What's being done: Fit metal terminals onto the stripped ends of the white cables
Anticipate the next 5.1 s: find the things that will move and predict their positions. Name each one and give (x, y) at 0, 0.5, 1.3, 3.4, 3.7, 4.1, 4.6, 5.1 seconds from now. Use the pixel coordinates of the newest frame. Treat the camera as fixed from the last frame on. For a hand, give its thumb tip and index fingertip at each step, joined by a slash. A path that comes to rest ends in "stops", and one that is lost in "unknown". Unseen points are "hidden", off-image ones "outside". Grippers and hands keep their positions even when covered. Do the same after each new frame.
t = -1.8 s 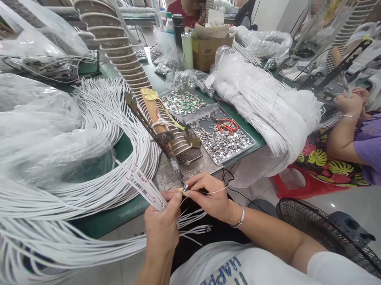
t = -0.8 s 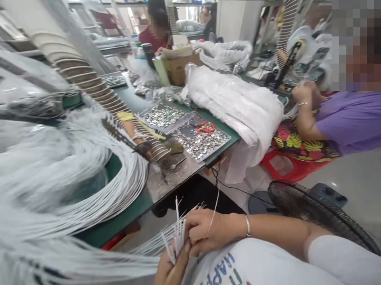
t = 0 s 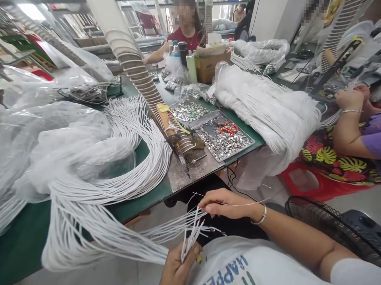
bunch of white cables: (190, 240) (194, 241) (127, 243) (172, 209) (178, 212) (181, 217) (177, 217) (167, 203)
thin solder wire: (235, 205) (230, 207) (245, 206) (243, 151) (232, 210) (231, 215) (229, 213) (228, 213)
small metal terminal: hidden hidden hidden hidden hidden (200, 211) (201, 210) (194, 192)
left hand: (198, 246)/(201, 259) (205, 245)/(194, 263) (147, 232)/(152, 228) (189, 203)/(188, 207) (195, 207)/(195, 212) (198, 214)/(197, 220) (197, 212)/(195, 221) (187, 196)/(185, 202)
right hand: (205, 212)/(202, 214) (202, 218)/(202, 217) (218, 204)/(218, 206) (222, 146)/(225, 148) (207, 203)/(205, 206) (203, 213)/(201, 213) (204, 210)/(200, 211) (206, 198)/(207, 201)

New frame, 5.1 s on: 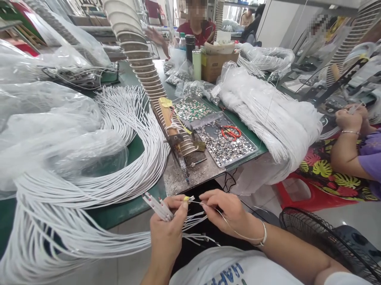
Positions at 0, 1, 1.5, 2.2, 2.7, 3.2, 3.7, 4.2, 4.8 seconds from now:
bunch of white cables: (161, 210) (160, 193) (163, 194) (161, 189) (162, 192) (165, 209) (163, 219) (170, 228) (185, 218)
thin solder wire: (231, 228) (229, 219) (226, 220) (223, 211) (224, 214) (230, 221) (227, 245) (230, 227) (230, 228)
small metal terminal: (192, 199) (190, 185) (189, 190) (189, 182) (190, 185) (198, 198) hidden hidden hidden
left hand: (184, 203)/(182, 210) (185, 187)/(181, 193) (188, 191)/(181, 198) (186, 184)/(183, 191) (187, 188)/(183, 194) (180, 202)/(185, 210) (175, 212)/(181, 208) (181, 220)/(189, 218) (197, 221)/(193, 220)
right hand: (207, 208)/(208, 212) (202, 195)/(204, 200) (203, 200)/(204, 204) (200, 192)/(201, 196) (200, 195)/(202, 199) (204, 196)/(205, 200) (195, 228)/(192, 228) (191, 225)/(198, 226) (196, 218)/(201, 222)

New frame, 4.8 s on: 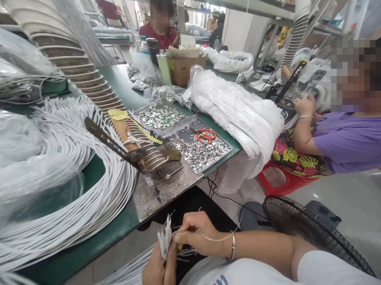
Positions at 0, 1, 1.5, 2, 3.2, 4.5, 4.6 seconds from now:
bunch of white cables: (165, 241) (137, 239) (143, 242) (156, 249) (153, 248) (143, 242) (142, 238)
thin solder wire: (214, 240) (218, 159) (225, 154) (216, 251) (215, 220) (216, 236) (212, 236)
small metal terminal: hidden hidden hidden hidden (183, 226) (174, 227) (174, 223)
left hand: (178, 242)/(176, 240) (158, 233)/(160, 236) (161, 235)/(163, 239) (174, 248)/(174, 259) (172, 243)/(172, 248) (166, 233)/(168, 239) (166, 230)/(167, 235)
right hand: (175, 240)/(184, 240) (199, 150)/(198, 151) (201, 146)/(200, 148) (180, 246)/(174, 249) (184, 226)/(183, 225) (188, 223)/(181, 220) (186, 225)/(183, 227)

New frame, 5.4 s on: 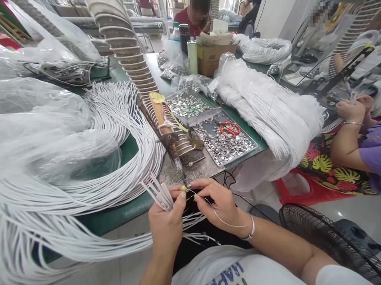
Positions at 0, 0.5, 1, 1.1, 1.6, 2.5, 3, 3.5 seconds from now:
bunch of white cables: (161, 196) (158, 196) (161, 198) (161, 197) (159, 192) (161, 191) (173, 205) (172, 222)
thin solder wire: (223, 222) (223, 220) (220, 221) (221, 221) (222, 217) (221, 214) (225, 219) (234, 237)
small metal terminal: (188, 188) (187, 187) (187, 192) (187, 192) (186, 189) (187, 189) (196, 199) hidden
left hand: (182, 193)/(183, 196) (181, 191)/(181, 197) (182, 196)/(182, 200) (182, 195)/(181, 199) (183, 192)/(180, 197) (184, 191)/(182, 194) (188, 205)/(190, 206) (193, 229)/(181, 211)
right hand: (199, 197)/(198, 203) (198, 196)/(198, 201) (198, 201)/(197, 205) (197, 201)/(197, 205) (197, 197)/(196, 201) (196, 195)/(197, 199) (199, 200)/(200, 204) (206, 221)/(199, 224)

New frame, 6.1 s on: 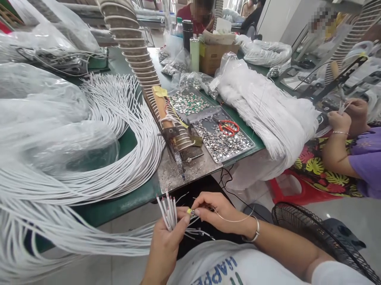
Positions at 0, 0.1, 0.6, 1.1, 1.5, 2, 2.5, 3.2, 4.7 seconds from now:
bunch of white cables: (169, 215) (168, 216) (163, 216) (162, 198) (161, 189) (157, 189) (159, 190) (154, 184) (182, 212)
thin solder wire: (227, 220) (227, 221) (226, 225) (222, 218) (217, 211) (215, 208) (215, 210) (212, 204) (218, 237)
small metal terminal: (193, 212) (193, 213) (189, 210) (189, 191) (186, 183) (186, 181) (187, 185) (184, 182) hidden
left hand: (189, 214)/(186, 221) (189, 216)/(187, 223) (183, 212)/(184, 219) (182, 194)/(184, 201) (181, 186)/(181, 191) (181, 184)/(182, 190) (180, 188)/(180, 192) (179, 182)/(178, 187) (192, 225)/(191, 212)
right hand: (196, 213)/(194, 214) (196, 214)/(193, 214) (204, 208)/(192, 195) (197, 197)/(197, 199) (194, 187)/(195, 191) (193, 185)/(194, 190) (192, 192)/(193, 194) (190, 184)/(191, 187) (186, 230)/(187, 231)

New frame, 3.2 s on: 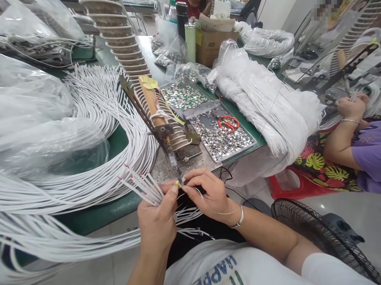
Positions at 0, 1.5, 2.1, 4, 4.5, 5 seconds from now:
bunch of white cables: (147, 188) (179, 215) (171, 221) (149, 213) (154, 217) (161, 224)
thin solder wire: (212, 210) (218, 241) (229, 225) (243, 140) (246, 185) (228, 220)
small metal terminal: hidden hidden hidden hidden (216, 157) (192, 221)
left hand: (175, 185)/(174, 191) (190, 228)/(190, 214) (188, 226)/(186, 230) (174, 211)/(171, 214) (180, 215)/(178, 216) (187, 224)/(187, 229)
right hand: (187, 188)/(188, 192) (184, 234)/(185, 236) (191, 226)/(194, 227) (221, 129)/(220, 131) (217, 160)/(216, 163) (196, 222)/(193, 223)

